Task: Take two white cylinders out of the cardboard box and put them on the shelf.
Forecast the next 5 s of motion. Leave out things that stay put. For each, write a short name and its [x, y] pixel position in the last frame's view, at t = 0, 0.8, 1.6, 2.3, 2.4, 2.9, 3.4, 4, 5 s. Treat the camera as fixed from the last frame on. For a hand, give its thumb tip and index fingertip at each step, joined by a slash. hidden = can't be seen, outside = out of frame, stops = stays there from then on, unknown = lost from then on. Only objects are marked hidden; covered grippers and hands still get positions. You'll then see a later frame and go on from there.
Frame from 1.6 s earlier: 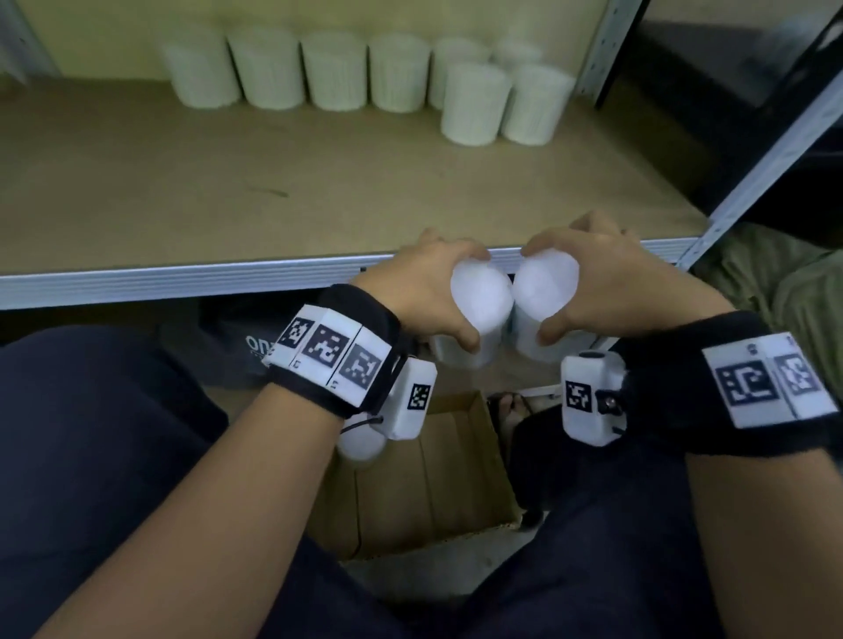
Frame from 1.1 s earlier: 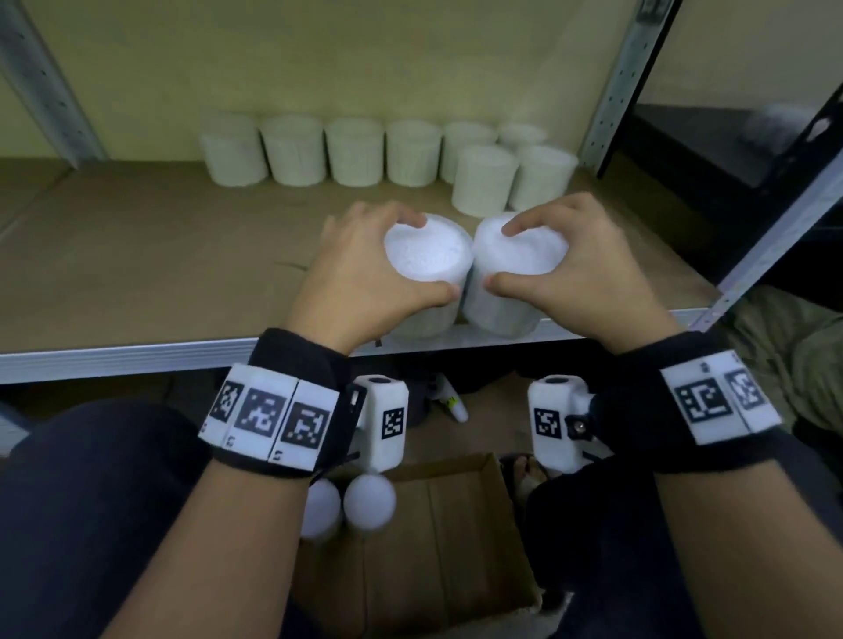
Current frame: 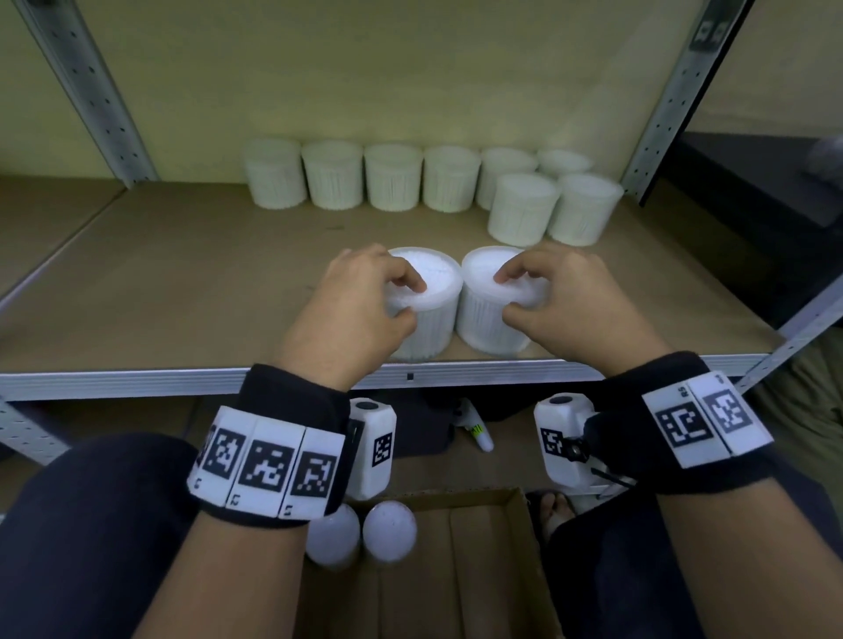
white cylindrical tub: [425, 302] [411, 241] [407, 207] [399, 206] stops
white cylindrical tub: [495, 299] [462, 241] [452, 208] [461, 208] stops
white cylindrical tub: [332, 536] [332, 536] [332, 536] [332, 536] [332, 536] [332, 536] [332, 536] [345, 529] [337, 502]
white cylindrical tub: [390, 532] [390, 532] [390, 532] [390, 532] [390, 532] [390, 532] [390, 532] [376, 531] [373, 502]
left hand: [411, 301]/[427, 282] [404, 227]/[408, 211] [399, 190]/[402, 178] [371, 248]/[362, 213] [361, 279]/[353, 244] [329, 445]/[323, 408] [342, 526]/[346, 499] [356, 555]/[353, 508] [337, 522]/[338, 472]
right hand: [509, 307]/[497, 279] [469, 226]/[464, 209] [454, 196]/[451, 184] [427, 261]/[425, 231] [418, 282]/[415, 255] [373, 429]/[369, 428] [380, 508]/[383, 497] [372, 560]/[374, 512] [377, 533]/[370, 479]

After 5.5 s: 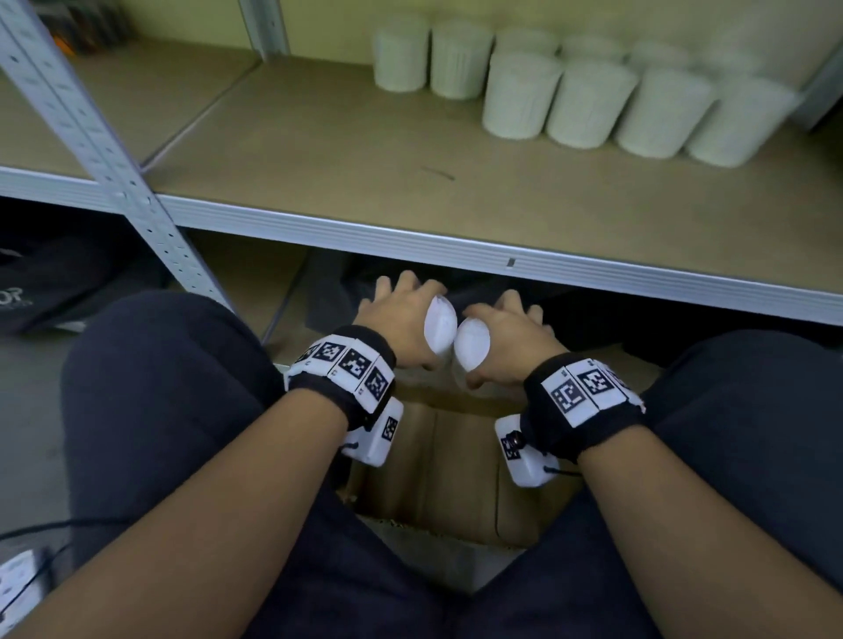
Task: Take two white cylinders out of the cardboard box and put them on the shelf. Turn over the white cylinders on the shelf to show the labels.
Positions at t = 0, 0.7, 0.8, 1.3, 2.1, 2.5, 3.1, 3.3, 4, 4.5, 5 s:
white cylindrical tub: [437, 329] [448, 223] [451, 208] [459, 187] [450, 173] [425, 137] [399, 94] [397, 83] [400, 75] [389, 70] [389, 70]
white cylindrical tub: [473, 348] [535, 241] [535, 226] [531, 198] [520, 184] [487, 148] [450, 108] [445, 98] [444, 92] stops
white cylindrical tub: [663, 113] [663, 113] [663, 113] [663, 113] [663, 113] [663, 113] [663, 113] [663, 113] [663, 113] [663, 113] [680, 113]
white cylindrical tub: [740, 121] [740, 121] [740, 121] [740, 121] [740, 121] [740, 121] [740, 121] [740, 121] [740, 121] [740, 121] [721, 131]
left hand: [439, 362]/[443, 293] [467, 244]/[462, 161] [472, 223]/[459, 154] [477, 193]/[461, 137] [437, 151]/[451, 149] [411, 112]/[423, 112] [387, 67]/[394, 71] [386, 57]/[393, 62] [397, 52]/[396, 51] [600, 35]/[593, 24] [713, 78]/[689, 71]
right hand: [465, 383]/[463, 317] [517, 258]/[524, 183] [515, 239]/[528, 179] [516, 198]/[532, 158] [551, 166]/[537, 162] [513, 120]/[500, 120] [472, 82]/[461, 79] [468, 72]/[455, 70] [460, 54]/[454, 59] [656, 29]/[649, 32] [757, 79]/[769, 85]

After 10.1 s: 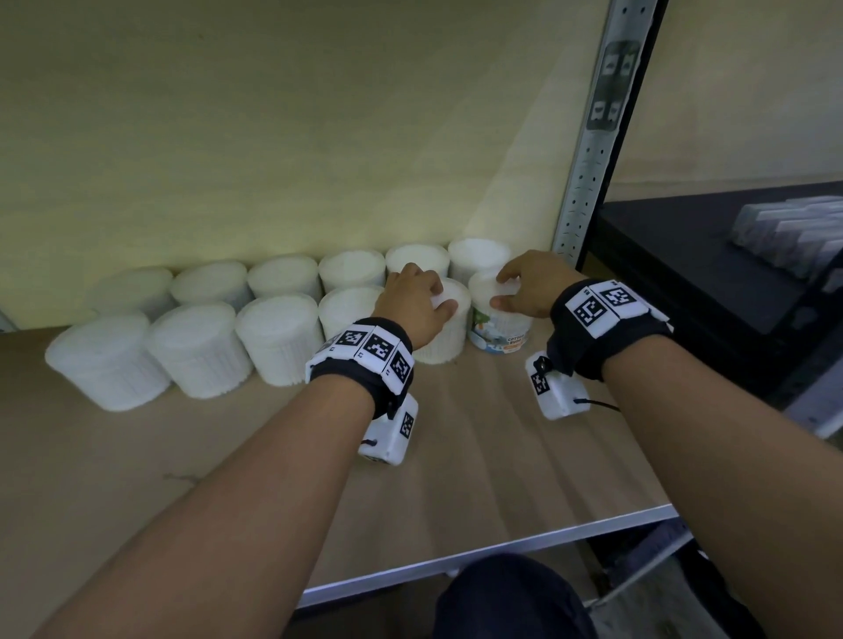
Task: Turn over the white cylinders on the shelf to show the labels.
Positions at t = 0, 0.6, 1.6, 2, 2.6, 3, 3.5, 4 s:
white cylindrical tub: [445, 324] [440, 325] [440, 324] [441, 324] [443, 325] [443, 324] [448, 337] [475, 410]
white cylindrical tub: [498, 314] [498, 313] [499, 314] [499, 315] [499, 315] [500, 314] [505, 329] [547, 398]
left hand: [453, 301]/[437, 290] [423, 305]/[458, 294] [436, 292]/[443, 273] [452, 294]/[429, 277] [456, 299]/[433, 281] [454, 302]/[437, 280] [458, 317]/[442, 292] [496, 390]/[473, 359]
right hand: [489, 299]/[501, 277] [490, 296]/[503, 274] [490, 296]/[503, 276] [491, 297]/[504, 276] [490, 297]/[503, 275] [491, 297]/[504, 277] [497, 311]/[513, 288] [543, 385]/[551, 351]

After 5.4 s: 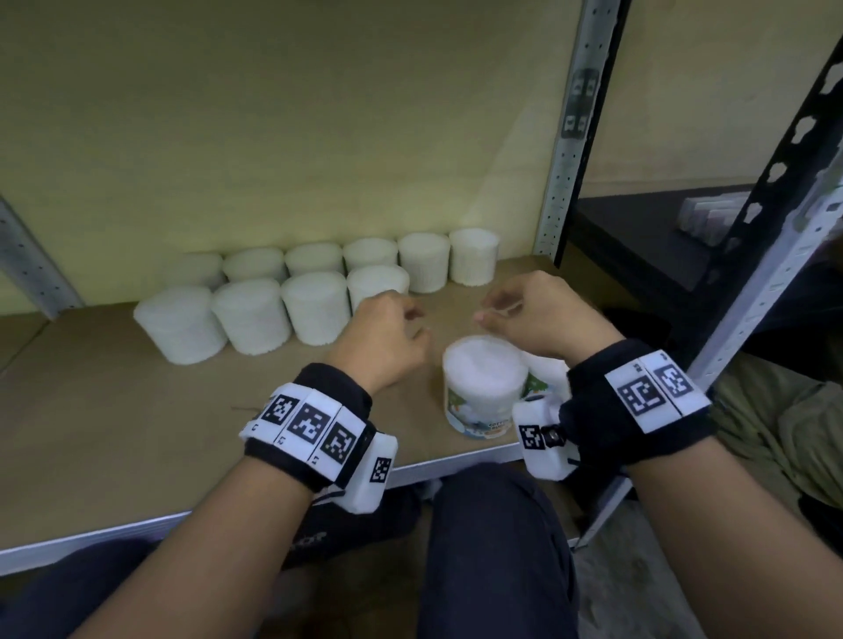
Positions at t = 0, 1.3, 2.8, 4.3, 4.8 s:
left hand: [428, 325]/[425, 305] [326, 289]/[316, 275] [327, 290]/[317, 275] [326, 290]/[318, 276] [319, 292]/[322, 273]
right hand: [473, 314]/[482, 305] [364, 287]/[375, 265] [367, 286]/[383, 268] [364, 288]/[373, 260] [368, 290]/[370, 263]

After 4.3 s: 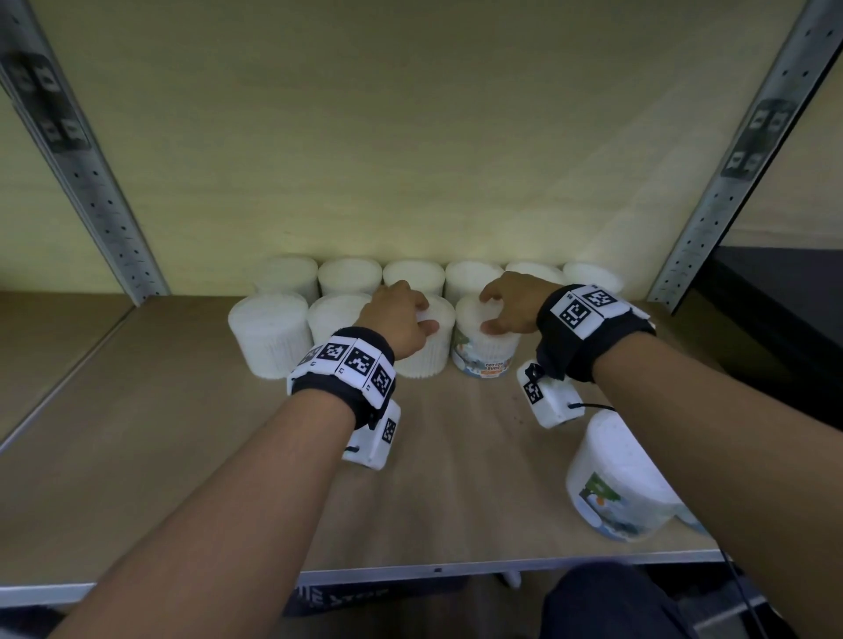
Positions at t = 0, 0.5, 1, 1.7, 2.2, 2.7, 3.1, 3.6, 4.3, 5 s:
white cylindrical tub: [425, 340] [424, 341] [424, 340] [424, 340] [423, 340] [424, 339] [422, 341] [422, 341] [418, 403] [432, 493]
white cylindrical tub: [483, 339] [484, 339] [484, 338] [484, 339] [484, 340] [483, 339] [485, 339] [485, 340] [491, 399] [527, 487]
left hand: [436, 321]/[423, 302] [428, 324]/[429, 300] [437, 310]/[419, 291] [435, 310]/[430, 288] [431, 320]/[433, 294] [445, 317]/[418, 296] [431, 321]/[433, 295] [431, 324]/[435, 299] [431, 385]/[434, 351] [448, 476]/[451, 427]
right hand: [478, 325]/[485, 292] [482, 328]/[482, 294] [482, 326]/[482, 292] [484, 326]/[482, 293] [484, 326]/[483, 294] [482, 326]/[483, 293] [483, 327]/[483, 295] [486, 331]/[486, 298] [485, 385]/[501, 349] [521, 481]/[519, 419]

